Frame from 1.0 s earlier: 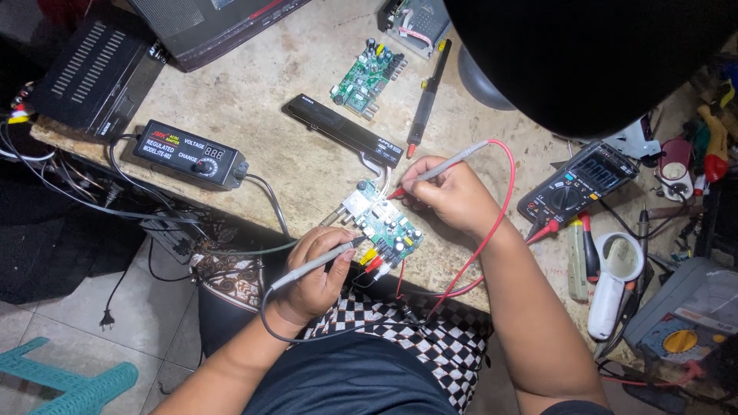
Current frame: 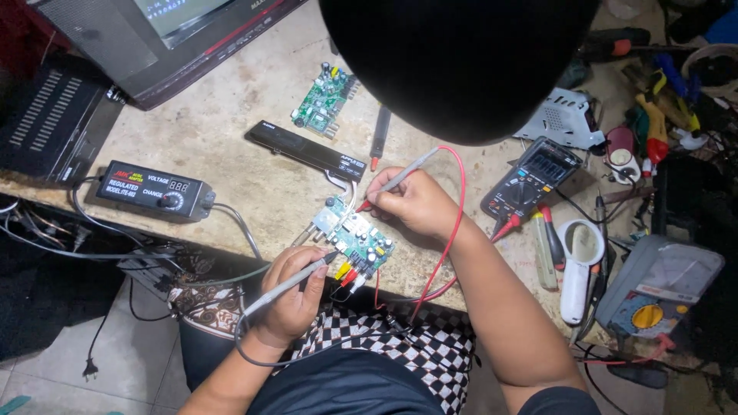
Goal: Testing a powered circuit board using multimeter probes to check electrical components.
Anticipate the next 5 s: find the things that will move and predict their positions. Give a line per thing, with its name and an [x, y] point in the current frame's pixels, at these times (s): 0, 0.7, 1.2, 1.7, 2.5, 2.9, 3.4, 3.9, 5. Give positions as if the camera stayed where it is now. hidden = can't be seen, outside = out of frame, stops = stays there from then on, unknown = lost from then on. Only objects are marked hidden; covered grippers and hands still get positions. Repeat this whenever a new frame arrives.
grey multimeter probe with red tip and lead: [399, 179] [399, 177] [399, 177] [400, 177] [402, 178] [407, 198] stops

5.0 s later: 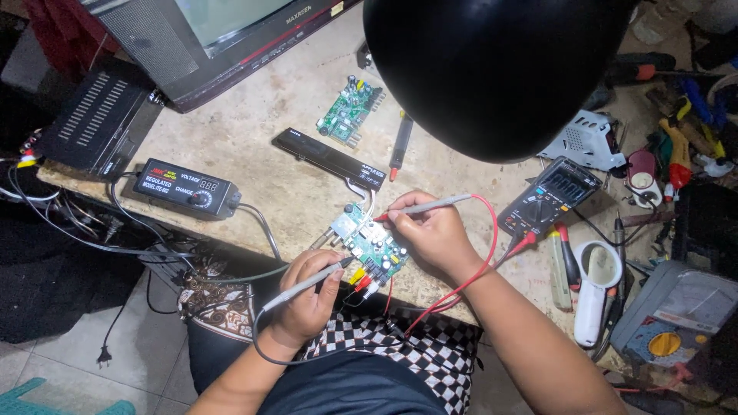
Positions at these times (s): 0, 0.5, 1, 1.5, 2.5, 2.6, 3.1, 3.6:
grey multimeter probe with red tip and lead: [423, 207] [422, 208] [432, 213] [428, 222] stops

